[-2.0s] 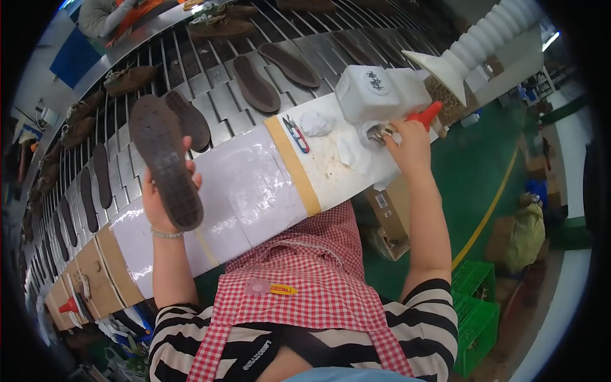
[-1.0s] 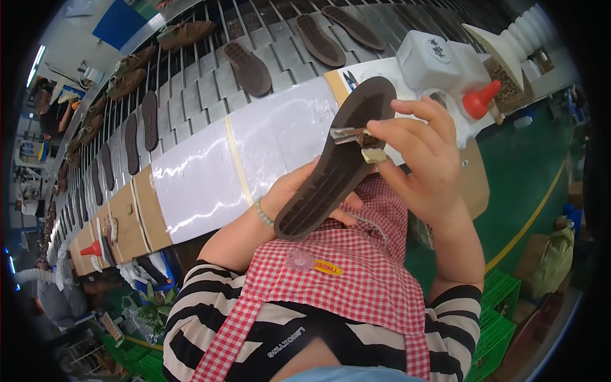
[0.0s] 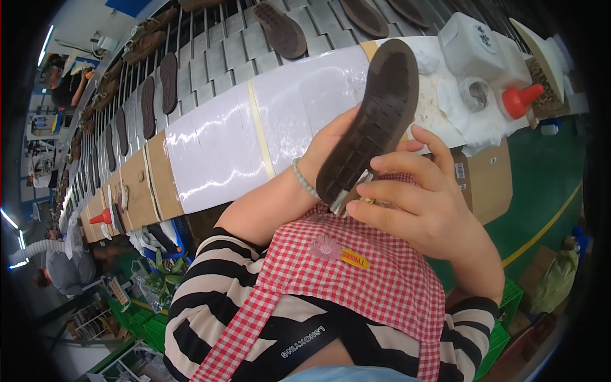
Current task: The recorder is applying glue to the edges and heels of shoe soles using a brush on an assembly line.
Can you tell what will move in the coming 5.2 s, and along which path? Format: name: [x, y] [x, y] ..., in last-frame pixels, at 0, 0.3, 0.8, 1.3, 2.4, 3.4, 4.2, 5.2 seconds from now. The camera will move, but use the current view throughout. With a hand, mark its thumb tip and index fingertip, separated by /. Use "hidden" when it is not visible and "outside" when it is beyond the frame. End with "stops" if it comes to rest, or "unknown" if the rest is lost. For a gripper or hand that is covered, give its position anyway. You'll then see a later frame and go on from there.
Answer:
metal clip glue brush: [355, 193] [385, 187] [381, 181] [405, 155] [499, 99] [497, 111] [328, 182] [355, 188]
brown rubber shoe sole: [373, 124] [367, 118] [358, 116] [370, 124] [380, 90] [290, 114] [344, 113] [338, 112]
left hand: [366, 103]/[402, 106] [359, 99]/[404, 101] [347, 94]/[394, 89] [353, 109]/[397, 106] [323, 93]/[354, 76] [269, 101]/[321, 91] [334, 99]/[372, 95] [331, 90]/[381, 85]
right hand: [379, 218]/[363, 208] [408, 203]/[400, 180] [389, 205]/[406, 172] [410, 182]/[428, 151] [504, 113]/[520, 94] [504, 122]/[509, 105] [359, 193]/[342, 170] [372, 211]/[381, 170]

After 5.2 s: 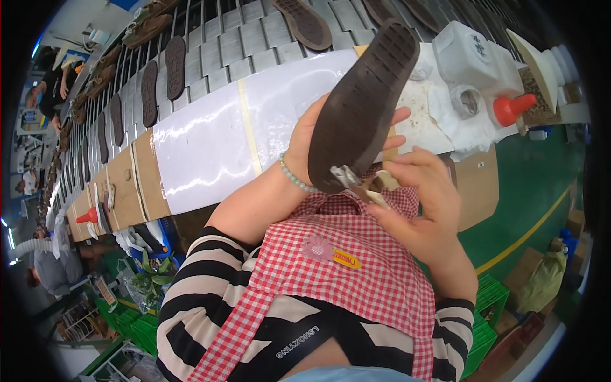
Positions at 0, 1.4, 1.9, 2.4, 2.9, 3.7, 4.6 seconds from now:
metal clip glue brush: [363, 184] [404, 151] [430, 126] [386, 142] [412, 133] [434, 139] [481, 132]
brown rubber shoe sole: [362, 107] [390, 120] [394, 132] [391, 134] [277, 71] [277, 45] [277, 45]
brown rubber shoe sole: [175, 67] [175, 67] [175, 67] [175, 67] [175, 67] [171, 69] [269, 111]
left hand: [343, 88]/[391, 87] [371, 130]/[403, 122] [354, 118]/[400, 119] [355, 124]/[395, 128] [257, 59]/[295, 44] [175, 62]/[171, 62] [218, 108]/[271, 74]
right hand: [379, 207]/[389, 168] [416, 167]/[436, 137] [429, 151]/[450, 123] [399, 157]/[408, 123] [420, 153]/[437, 121] [435, 159]/[452, 132] [485, 140]/[494, 126]

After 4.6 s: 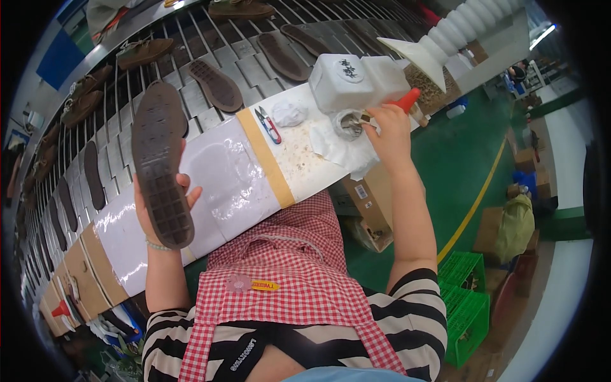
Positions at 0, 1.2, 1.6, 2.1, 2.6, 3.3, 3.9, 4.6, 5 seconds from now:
metal clip glue brush: [359, 121] [255, 174] [240, 217] [236, 253] [269, 233] [267, 226] [281, 197] [349, 123] [372, 120]
brown rubber shoe sole: [160, 164] [237, 195] [233, 187] [223, 193] [216, 197] [211, 198] [220, 201] [237, 184] [190, 191]
left hand: [135, 171]/[164, 139] [231, 185]/[268, 180] [232, 176]/[261, 168] [234, 167]/[265, 162] [224, 164]/[260, 152] [218, 170]/[260, 154] [224, 186]/[264, 164] [220, 173]/[260, 157] [154, 175]/[173, 162]
right hand: [367, 127]/[369, 110] [288, 185]/[263, 163] [270, 223]/[246, 208] [267, 257]/[246, 251] [291, 244]/[276, 224] [284, 243]/[280, 217] [297, 213]/[300, 184] [353, 138]/[365, 115] [378, 124]/[381, 107]

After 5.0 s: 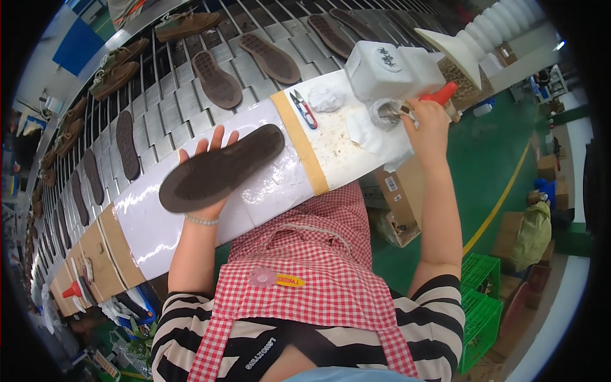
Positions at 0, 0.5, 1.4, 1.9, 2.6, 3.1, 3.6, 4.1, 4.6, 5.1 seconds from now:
metal clip glue brush: [401, 112] [413, 121] [271, 196] [275, 220] [289, 210] [304, 198] [325, 168] [337, 138] [291, 169] [308, 157]
brown rubber shoe sole: [220, 169] [240, 180] [278, 154] [286, 169] [270, 151] [270, 151] [278, 151] [280, 158] [288, 161] [293, 171]
left hand: [179, 153]/[201, 140] [211, 166]/[258, 159] [263, 146]/[291, 132] [273, 148]/[306, 146] [250, 131]/[295, 116] [249, 136]/[296, 123] [251, 144]/[297, 128] [250, 150]/[293, 131] [269, 156]/[302, 145] [276, 158]/[310, 150]
right hand: [406, 116]/[410, 99] [420, 126]/[426, 111] [296, 206]/[278, 188] [307, 229]/[288, 225] [304, 226]/[300, 197] [321, 213]/[323, 184] [336, 186]/[342, 160] [352, 155]/[357, 127] [309, 184]/[303, 154] [331, 169]/[321, 142]

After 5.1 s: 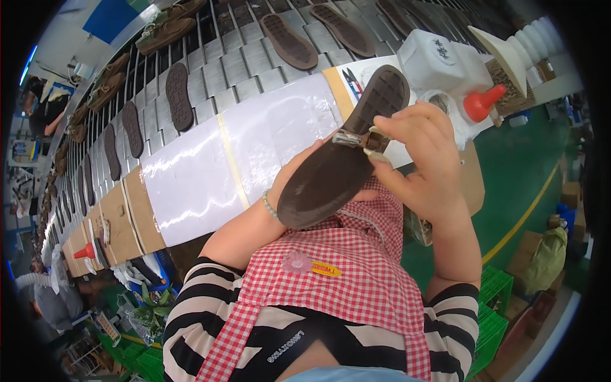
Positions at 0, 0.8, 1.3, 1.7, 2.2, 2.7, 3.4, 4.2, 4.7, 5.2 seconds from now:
metal clip glue brush: [363, 140] [383, 139] [471, 114] [460, 117] [466, 124] [360, 132] [318, 194] [353, 190] [343, 190] [366, 160]
brown rubber shoe sole: [342, 153] [210, 64] [243, 56] stops
brown rubber shoe sole: [179, 96] [179, 96] [185, 96] [168, 86] [274, 128] [333, 150] [325, 130] [313, 129] [310, 123] [324, 122]
left hand: [324, 137]/[360, 134] [221, 65]/[230, 58] [182, 99]/[174, 99] [158, 93]/[165, 70] [252, 116]/[299, 107] [311, 148]/[351, 157] [307, 122]/[342, 117] [307, 112]/[347, 106] [304, 108]/[346, 101] [313, 119]/[352, 109]
right hand: [384, 157]/[380, 126] [393, 157]/[401, 124] [475, 123]/[483, 103] [459, 122]/[465, 105] [470, 128]/[476, 115] [387, 149]/[381, 115] [347, 204]/[331, 180] [364, 211]/[365, 183] [354, 209]/[366, 176] [372, 181]/[385, 151]

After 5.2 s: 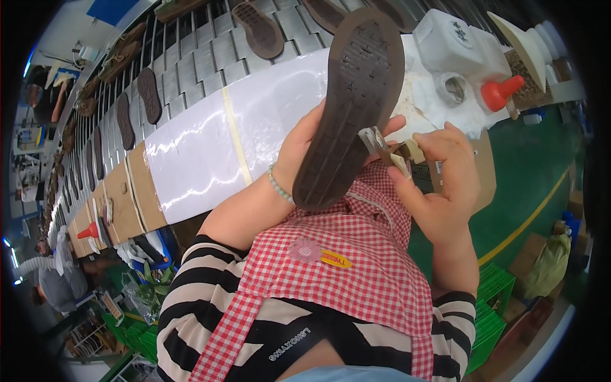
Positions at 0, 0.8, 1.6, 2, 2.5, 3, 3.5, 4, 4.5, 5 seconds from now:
metal clip glue brush: [390, 150] [421, 126] [461, 96] [482, 106] [338, 141] [321, 178] [336, 188] [349, 180] [369, 167] [404, 123]
brown rubber shoe sole: [350, 108] [362, 125] [271, 118] [302, 126] [344, 115] [345, 117] [352, 132] [336, 110] [343, 115] [349, 120]
left hand: [334, 98]/[378, 91] [338, 116]/[385, 118] [229, 101]/[271, 82] [270, 103]/[320, 97] [318, 95]/[364, 88] [332, 92]/[370, 91] [340, 103]/[380, 106] [314, 77]/[365, 70] [322, 83]/[370, 77] [330, 96]/[375, 90]
right hand: [393, 173]/[412, 144] [430, 145]/[448, 113] [465, 101]/[471, 83] [493, 112]/[496, 100] [364, 159]/[360, 127] [353, 189]/[337, 164] [367, 211]/[347, 206] [364, 205]/[371, 166] [386, 181]/[396, 150] [413, 149]/[427, 115]

